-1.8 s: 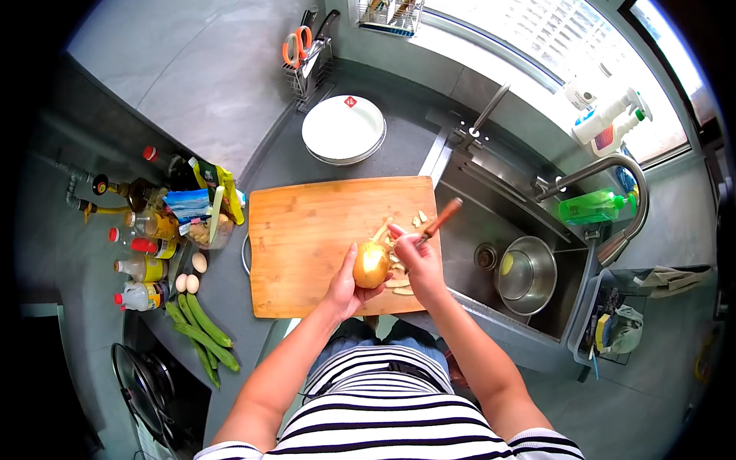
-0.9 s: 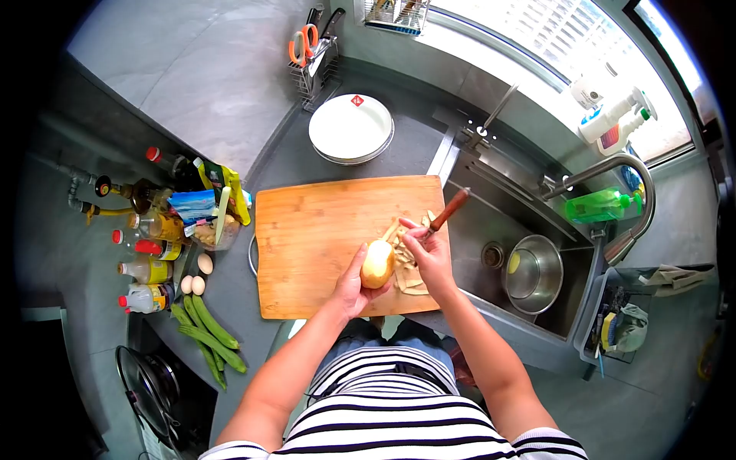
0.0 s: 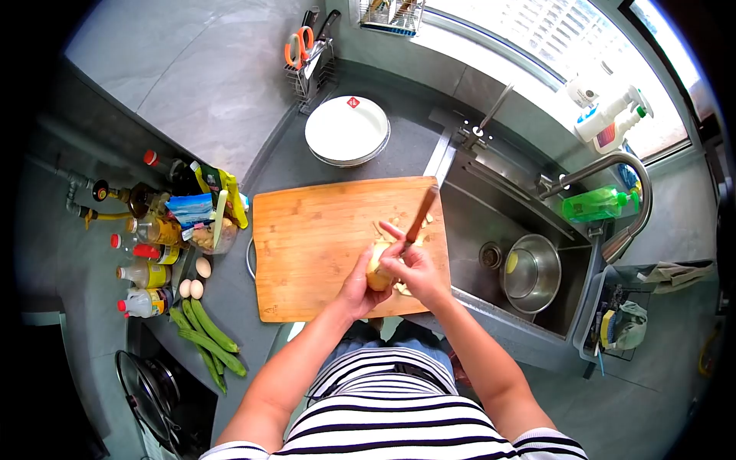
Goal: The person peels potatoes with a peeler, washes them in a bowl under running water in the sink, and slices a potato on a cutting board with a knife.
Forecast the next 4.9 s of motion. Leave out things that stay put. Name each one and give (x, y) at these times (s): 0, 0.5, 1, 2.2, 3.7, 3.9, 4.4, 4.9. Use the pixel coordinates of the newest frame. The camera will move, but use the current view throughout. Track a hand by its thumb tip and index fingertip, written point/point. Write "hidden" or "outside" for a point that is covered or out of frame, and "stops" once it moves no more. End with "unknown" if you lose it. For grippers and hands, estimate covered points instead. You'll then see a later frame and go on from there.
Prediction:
potato: (379, 268) (385, 264) (371, 263) (387, 270) (377, 264) (384, 273) (381, 264) (395, 273)
peeler with wooden handle: (416, 225) (439, 219) (431, 219) (430, 222) (424, 221) (415, 221) (442, 215) (431, 214)
left hand: (366, 245)/(391, 252) (371, 245)/(396, 255) (353, 244)/(385, 255) (373, 242)/(403, 253) (362, 244)/(384, 249) (374, 245)/(394, 253) (366, 244)/(388, 252) (382, 248)/(405, 258)
right hand: (384, 260)/(384, 260) (410, 232)/(409, 237) (411, 239)/(414, 236) (398, 240)/(393, 242) (392, 254)/(393, 255) (385, 252)/(383, 253) (410, 236)/(408, 237) (404, 233)/(404, 236)

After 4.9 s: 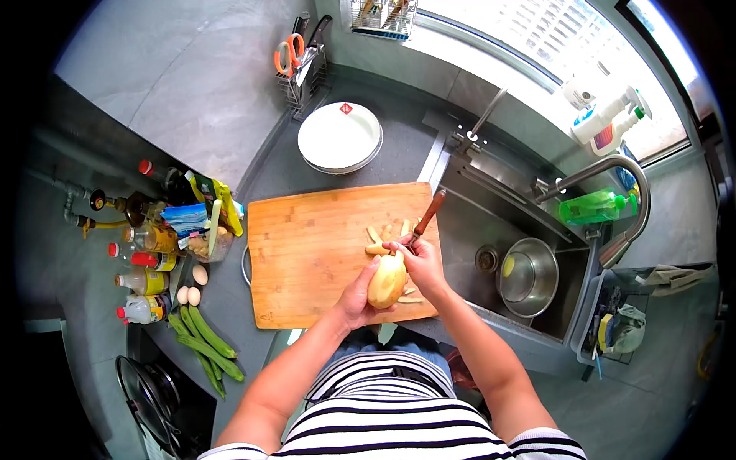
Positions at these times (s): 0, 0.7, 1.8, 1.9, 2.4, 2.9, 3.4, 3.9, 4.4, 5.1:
potato: (386, 282) (379, 283) (387, 282) (380, 277) (372, 281) (371, 273) (378, 277) (374, 279) (374, 275) (369, 273)
peeler with wooden handle: (423, 222) (427, 226) (429, 224) (416, 224) (398, 227) (431, 224) (427, 226) (411, 225) (424, 222) (407, 227)
left hand: (373, 257)/(397, 266) (366, 259)/(391, 270) (376, 258)/(399, 276) (366, 254)/(389, 265) (355, 251)/(382, 263) (351, 250)/(384, 259) (365, 253)/(392, 264) (357, 251)/(391, 262) (357, 253)/(385, 260) (385, 288)/(378, 253)
right hand: (395, 242)/(396, 245) (394, 243)/(392, 249) (397, 238)/(396, 240) (391, 241)/(391, 245) (363, 263)/(359, 261) (397, 232)/(394, 237) (394, 233)/(387, 239) (381, 251)/(377, 254) (391, 236)/(384, 236) (375, 249)/(368, 254)

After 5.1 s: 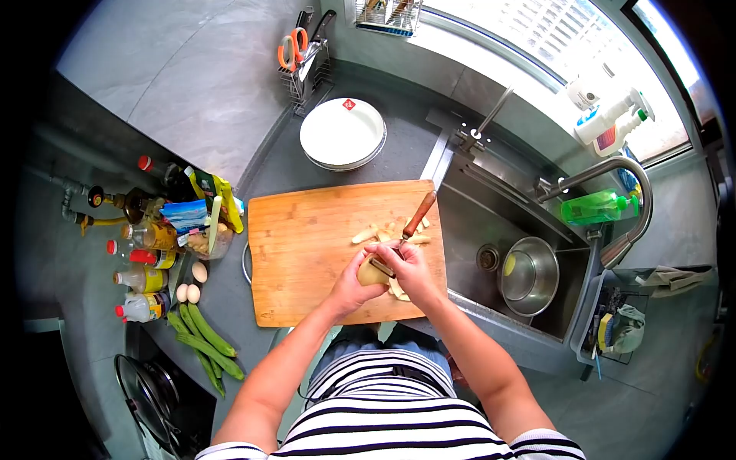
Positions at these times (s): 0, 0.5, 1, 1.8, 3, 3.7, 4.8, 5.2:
peeler with wooden handle: (412, 225) (406, 226) (409, 225) (426, 232) (422, 224) (427, 236) (419, 225) (423, 223)
right hand: (380, 248)/(372, 252) (380, 252)/(372, 253) (379, 250)/(371, 252) (397, 238)/(390, 241) (392, 240)/(383, 242) (409, 237)/(394, 238) (390, 238)/(382, 239) (393, 234)/(384, 235)

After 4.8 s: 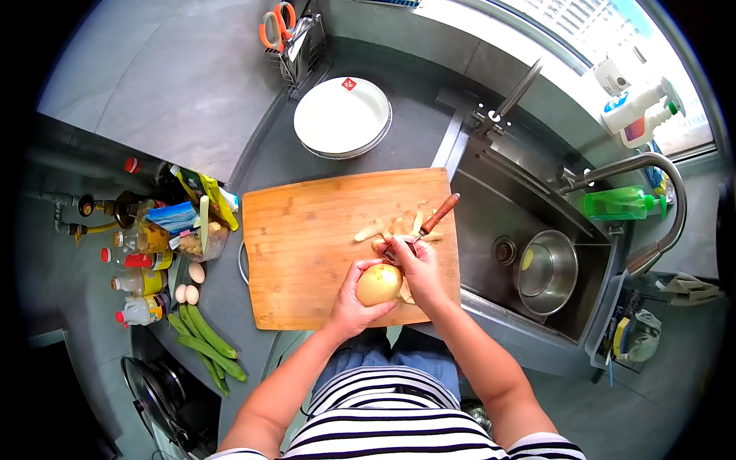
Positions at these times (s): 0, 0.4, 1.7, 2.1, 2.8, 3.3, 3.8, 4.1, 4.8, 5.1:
peeler with wooden handle: (430, 224) (435, 222) (407, 215) (419, 217) (407, 218) (405, 218) (433, 220) (436, 215) (430, 218) (422, 219)
left hand: (396, 301)/(382, 265) (394, 288)/(376, 254) (391, 290)/(384, 260) (391, 286)/(377, 253) (393, 289)/(378, 253) (392, 291)/(376, 252) (391, 286)/(383, 257) (395, 284)/(388, 257) stops
right hand: (396, 239)/(387, 239) (400, 235)/(388, 236) (377, 247)/(369, 250) (390, 237)/(380, 236) (378, 248)/(370, 251) (376, 250)/(371, 251) (400, 238)/(401, 232) (398, 240)/(389, 237) (396, 236)/(388, 240) (388, 246)/(381, 245)

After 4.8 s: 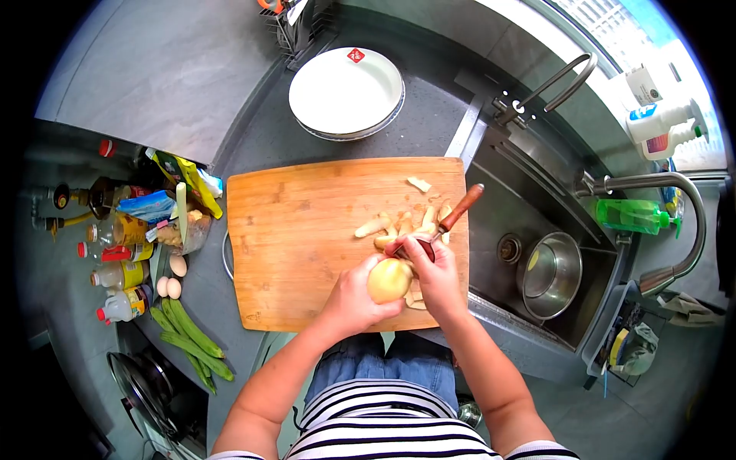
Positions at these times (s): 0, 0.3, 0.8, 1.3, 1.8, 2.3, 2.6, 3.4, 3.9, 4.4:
potato: (389, 281) (389, 281) (387, 286) (387, 283) (382, 285) (379, 288) (365, 278) (335, 253) (326, 252) (326, 252)
peeler with wooden handle: (449, 221) (441, 222) (448, 226) (441, 224) (444, 232) (448, 233) (465, 229) (426, 190) (466, 177) (489, 208)
pile of potato peels: (409, 230) (409, 230) (409, 230) (409, 230) (409, 230) (409, 230) (409, 230) (409, 230) (420, 243) (427, 251)
left hand: (402, 299)/(391, 263) (407, 298)/(392, 256) (403, 300)/(390, 256) (405, 308)/(391, 259) (395, 307)/(381, 264) (398, 312)/(387, 267) (373, 275)/(375, 258) (338, 225)/(334, 226) (412, 205)/(421, 188) (410, 221)/(422, 198)
right hand: (408, 240)/(398, 242) (399, 252)/(389, 250) (408, 245)/(395, 244) (396, 265)/(386, 265) (406, 255)/(392, 249) (410, 255)/(396, 250) (421, 263)/(415, 262) (411, 235)/(414, 233) (441, 214)/(442, 213) (459, 238)/(455, 236)

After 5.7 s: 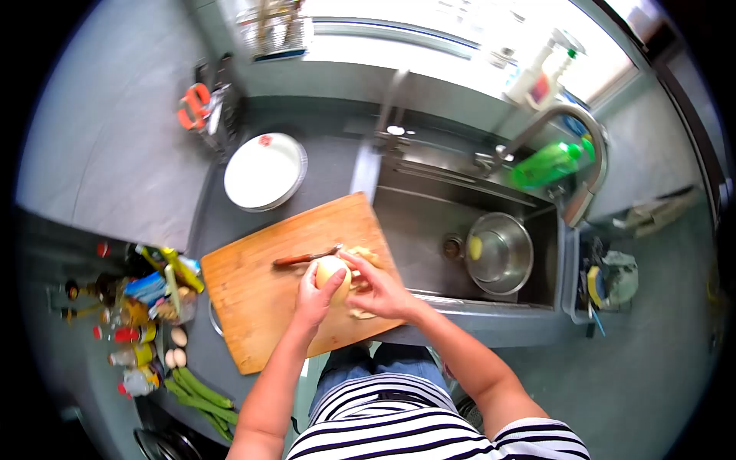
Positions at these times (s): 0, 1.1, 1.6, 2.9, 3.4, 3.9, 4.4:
potato: (332, 278) (479, 264) stops
peeler with wooden handle: (308, 258) (308, 258) (308, 258) (301, 260) (289, 239) (267, 256) (267, 256)
pile of potato peels: (363, 264) (363, 264) (363, 264) (363, 264) (363, 264) (358, 275) (347, 275)
left hand: (342, 270)/(339, 260) (450, 251)/(445, 241) (337, 270)/(333, 258) (296, 255)/(293, 241) (279, 259)/(274, 253) (356, 297)/(357, 273) (371, 314)/(371, 289)
right hand: (350, 300)/(343, 256) (462, 265)/(454, 258) (360, 276)/(360, 263) (325, 237)/(328, 232) (376, 284)/(376, 278) (409, 310)/(407, 303) (419, 312)/(419, 299)

